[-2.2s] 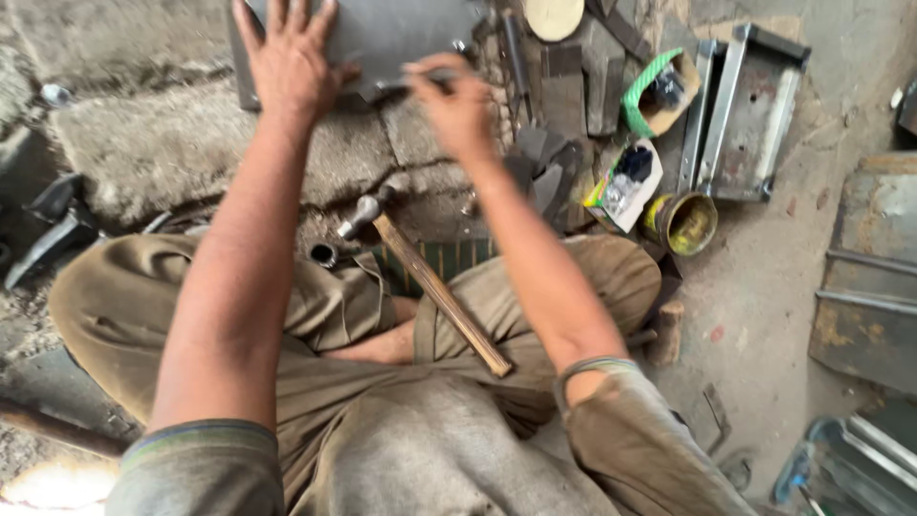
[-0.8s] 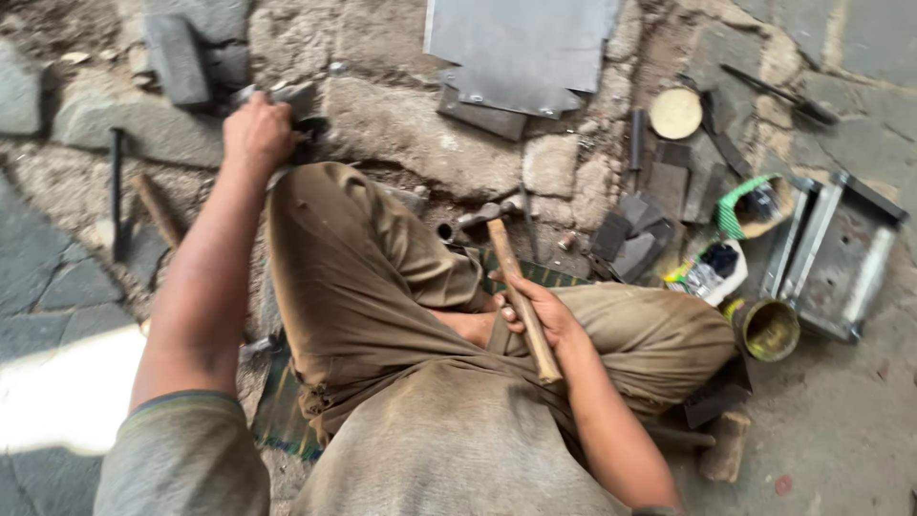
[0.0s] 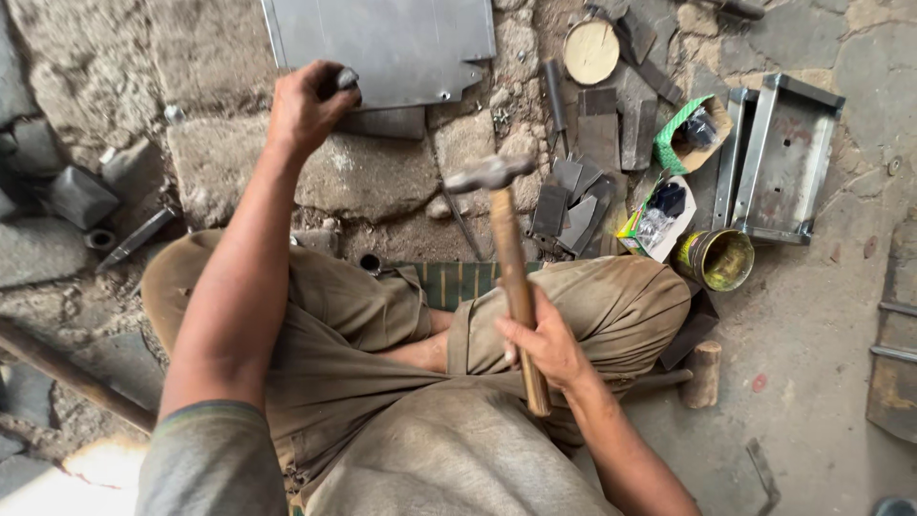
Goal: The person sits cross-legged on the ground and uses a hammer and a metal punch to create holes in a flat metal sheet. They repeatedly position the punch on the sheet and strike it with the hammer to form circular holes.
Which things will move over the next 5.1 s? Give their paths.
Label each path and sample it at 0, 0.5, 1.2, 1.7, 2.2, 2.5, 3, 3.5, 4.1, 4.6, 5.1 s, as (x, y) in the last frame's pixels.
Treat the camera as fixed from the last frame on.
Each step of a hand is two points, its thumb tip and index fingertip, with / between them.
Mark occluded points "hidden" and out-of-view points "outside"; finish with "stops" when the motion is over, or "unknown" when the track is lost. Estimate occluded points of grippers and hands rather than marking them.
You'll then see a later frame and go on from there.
ball-peen hammer with wooden handle: (513, 272) (547, 179) (487, 145) (411, 153) (421, 147) (419, 162) (497, 216) (494, 190) (479, 153) (536, 144) (463, 137)
notched metal sheet with small holes: (381, 49) (381, 49) (381, 49) (383, 50) (380, 53) (358, 50) (338, 54) (338, 54) (338, 54) (343, 42) (354, 64)
short thick steel punch: (344, 82) (352, 91) (264, 53) (298, 75) (292, 75) (228, 51) (370, 77) (378, 88) (376, 96) (385, 249) (385, 249)
left hand: (355, 92)/(347, 73) (365, 95)/(355, 86) (305, 62)/(284, 49) (329, 75)/(290, 71) (327, 69)/(287, 63) (262, 46)/(212, 22) (384, 89)/(373, 68) (386, 104)/(377, 74) (392, 111)/(375, 56) (327, 90)/(295, 97) (332, 86)/(296, 98)
right hand: (502, 322)/(503, 283) (543, 259)/(541, 231) (511, 213)/(500, 212) (452, 190)/(445, 184) (444, 194)/(450, 203) (449, 207)/(452, 223) (506, 247)/(491, 262) (509, 238)/(492, 246) (491, 200)/(490, 214) (549, 220)/(531, 210) (476, 191)/(469, 192)

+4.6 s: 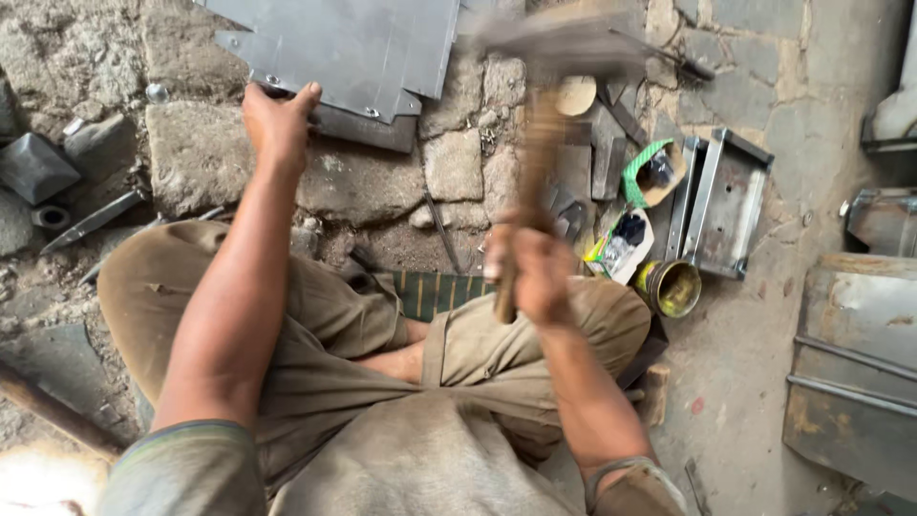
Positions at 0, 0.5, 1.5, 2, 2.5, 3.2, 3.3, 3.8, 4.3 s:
ball-peen hammer with wooden handle: (533, 165) (461, 157) (514, 218) (475, 153) (421, 171) (438, 160) (440, 167) (410, 170) (478, 266)
notched metal sheet with small holes: (341, 46) (348, 69) outside (286, 36) (294, 48) (357, 56) (368, 58) (382, 74) (337, 85)
left hand: (317, 91)/(282, 94) (321, 88)/(281, 94) outside (339, 114)/(343, 90) (345, 105)/(347, 90) (295, 62)/(230, 45) (316, 63)/(254, 45) (317, 63)/(267, 44) (224, 58)/(178, 41)
right hand: (535, 237)/(516, 227) (460, 205)/(452, 206) (521, 254)/(497, 255) (478, 203)/(465, 209) (436, 196)/(442, 211) (450, 201)/(452, 217) (446, 202)/(446, 209) (417, 207)/(429, 223) (429, 264)/(448, 239)

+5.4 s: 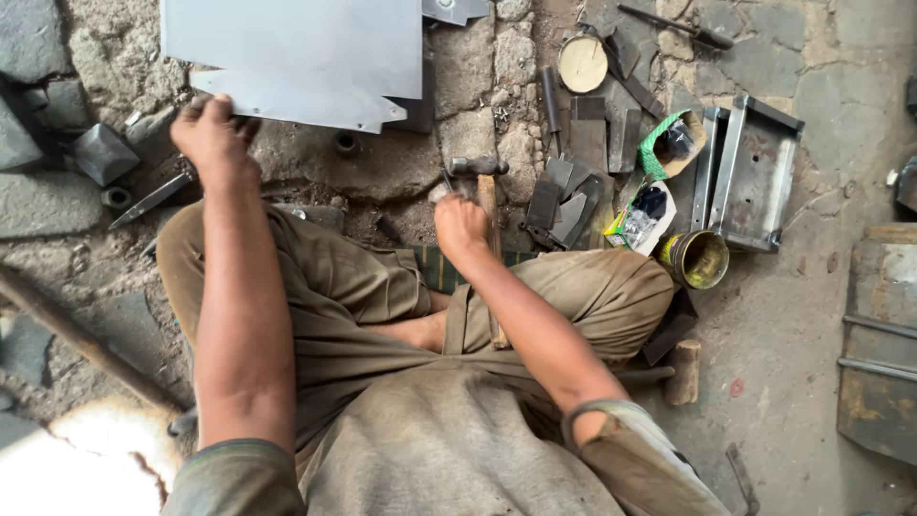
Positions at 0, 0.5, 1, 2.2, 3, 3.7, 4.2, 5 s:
ball-peen hammer with wooden handle: (490, 236) (490, 236) (490, 242) (461, 171) (470, 191) (480, 263) (480, 284) (480, 284)
notched metal sheet with small holes: (298, 54) (293, 52) (293, 48) (295, 27) outside outside (31, 33) (31, 33)
notched metal sheet with two large round marks: (456, 10) (456, 10) (456, 10) (456, 10) (456, 10) (456, 10) (456, 10) (429, 27)
long thin pointed punch: (449, 183) (411, 142) (322, 107) (272, 100) (267, 75) (107, 60) hidden hidden
left hand: (220, 92)/(217, 90) (228, 107)/(199, 104) (336, 106)/(320, 101) (314, 100)/(295, 99) (304, 61)/(279, 58) outside (367, 185)/(333, 139) (348, 168)/(335, 139)
right hand: (461, 202)/(464, 192) (408, 165)/(415, 155) (465, 210)/(501, 170) (466, 192)/(475, 147) (464, 174)/(457, 166) (468, 232)/(486, 204) outside/(426, 21) (460, 73)/(452, 76)

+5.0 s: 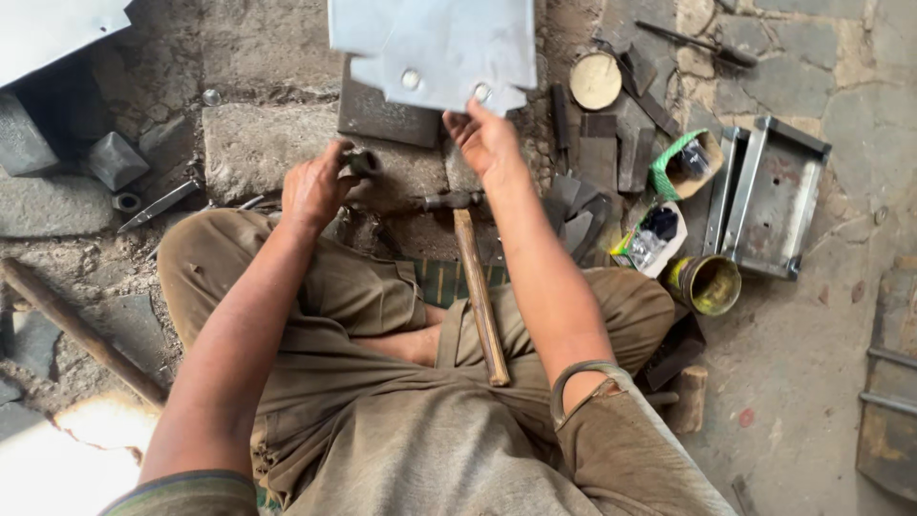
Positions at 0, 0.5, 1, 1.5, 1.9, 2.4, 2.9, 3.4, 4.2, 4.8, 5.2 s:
ball-peen hammer with wooden handle: (477, 284) (477, 284) (477, 284) (482, 274) (502, 302) (607, 238) (485, 245) (474, 298) (460, 323) stops
notched metal sheet with two large round marks: (433, 46) (401, 83) (392, 103) (392, 100) (392, 100) (392, 100) (392, 100) (383, 84) (370, 38) (351, 68) (360, 84)
short thick steel punch: (387, 241) (387, 241) (387, 241) (380, 216) (355, 129) (363, 146) (339, 129) (374, 179) (318, 133) (293, 130) (329, 160)
long thin pointed punch: hidden (322, 155) (223, 112) (248, 103) stops
hollow cylindrical steel die: (362, 163) (367, 164) hidden hidden hidden hidden hidden hidden hidden (411, 172) hidden
left hand: (355, 176)/(343, 147) (332, 165)/(324, 153) (258, 130)/(218, 113) (386, 219)/(369, 213) (365, 133)/(355, 118) (376, 153)/(366, 133) (356, 138)/(345, 119) (400, 155)/(391, 156) (363, 120)/(363, 106) (341, 112)/(334, 110) (363, 148)/(354, 145)
right hand: (468, 87)/(460, 89) (433, 139)/(425, 140) (428, 161)/(421, 169) (464, 267)/(465, 274) (484, 315)/(490, 294) (566, 285)/(559, 250) (485, 263)/(483, 261) (472, 270)/(455, 285) (374, 214)/(379, 174) (381, 177)/(390, 142) (435, 230)/(460, 194)

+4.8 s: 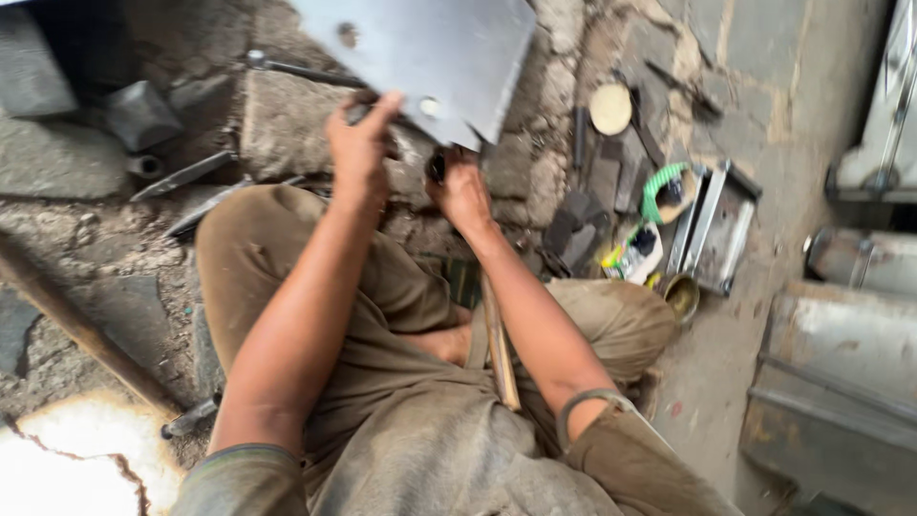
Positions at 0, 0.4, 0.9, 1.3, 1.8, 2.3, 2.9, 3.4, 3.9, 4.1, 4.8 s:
ball-peen hammer with wooden handle: (494, 327) (494, 327) (509, 303) (590, 276) (804, 306) (541, 262) (500, 313) stops
notched metal sheet with two large round marks: (423, 57) (414, 72) (416, 72) (426, 86) (426, 86) (426, 86) (437, 61) (413, 52) (432, 55) (431, 62) (441, 30)
short thick steel punch: (357, 112) (369, 145) (347, 157) (424, 131) (430, 147) (417, 131) (392, 239) stops
hollow cylindrical steel die: (436, 168) hidden hidden hidden hidden hidden hidden (434, 219) stops
left hand: (394, 99)/(378, 94) (392, 136)/(379, 131) (364, 147)/(343, 141) (422, 133)/(410, 111) (424, 153)/(420, 116) (415, 143)/(401, 98) (436, 150)/(437, 143) (347, 65)/(351, 71) (369, 112)/(366, 98) (363, 118)/(362, 99) (346, 116)/(329, 108)
right hand: (408, 168)/(424, 135) (458, 229)/(485, 196) (472, 278)/(463, 276) (526, 298)/(521, 284) (661, 334)/(628, 296) (527, 272)/(513, 284) (423, 228)/(450, 192) (433, 245)/(439, 213) (437, 129)/(446, 131) (448, 124)/(453, 126) (452, 117)/(454, 123)

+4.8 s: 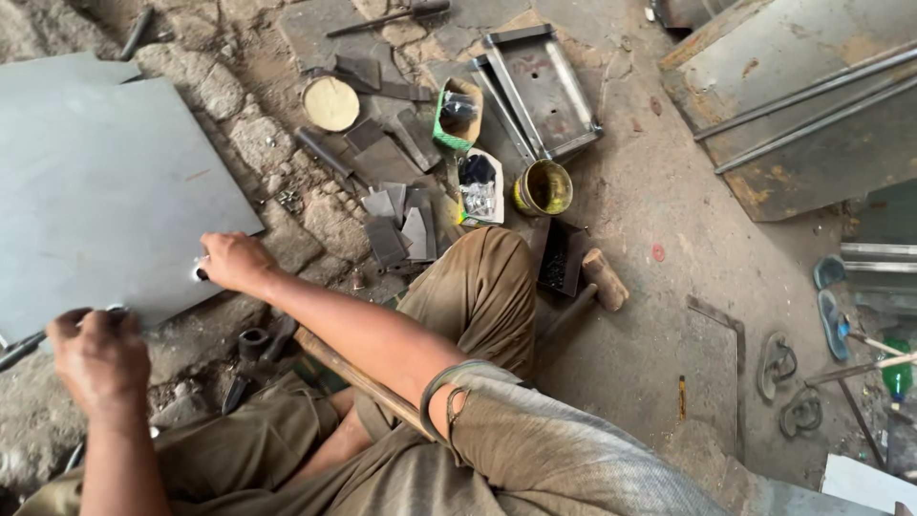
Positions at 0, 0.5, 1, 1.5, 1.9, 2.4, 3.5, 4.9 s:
ball-peen hammer with wooden handle: (351, 376) (351, 376) (351, 376) (351, 376) (351, 376) (351, 376) (363, 373) (271, 283)
notched metal sheet with two large round marks: (100, 201) (135, 200) (90, 205) (118, 248) (115, 244) (127, 244) (105, 215) (138, 238)
left hand: (131, 320)/(111, 327) (125, 322)/(103, 328) (128, 309)/(112, 306) (128, 295)/(112, 306) (130, 318)/(129, 306) (114, 299)/(119, 309) (149, 306)/(139, 295) (197, 270)/(158, 302)
right hand: (194, 247)/(204, 248) (178, 247)/(189, 240) (186, 249)/(179, 236) (188, 258)/(198, 252) (186, 254)/(192, 250) (320, 264)/(300, 236) (333, 359)/(335, 321) (335, 283)/(334, 265)

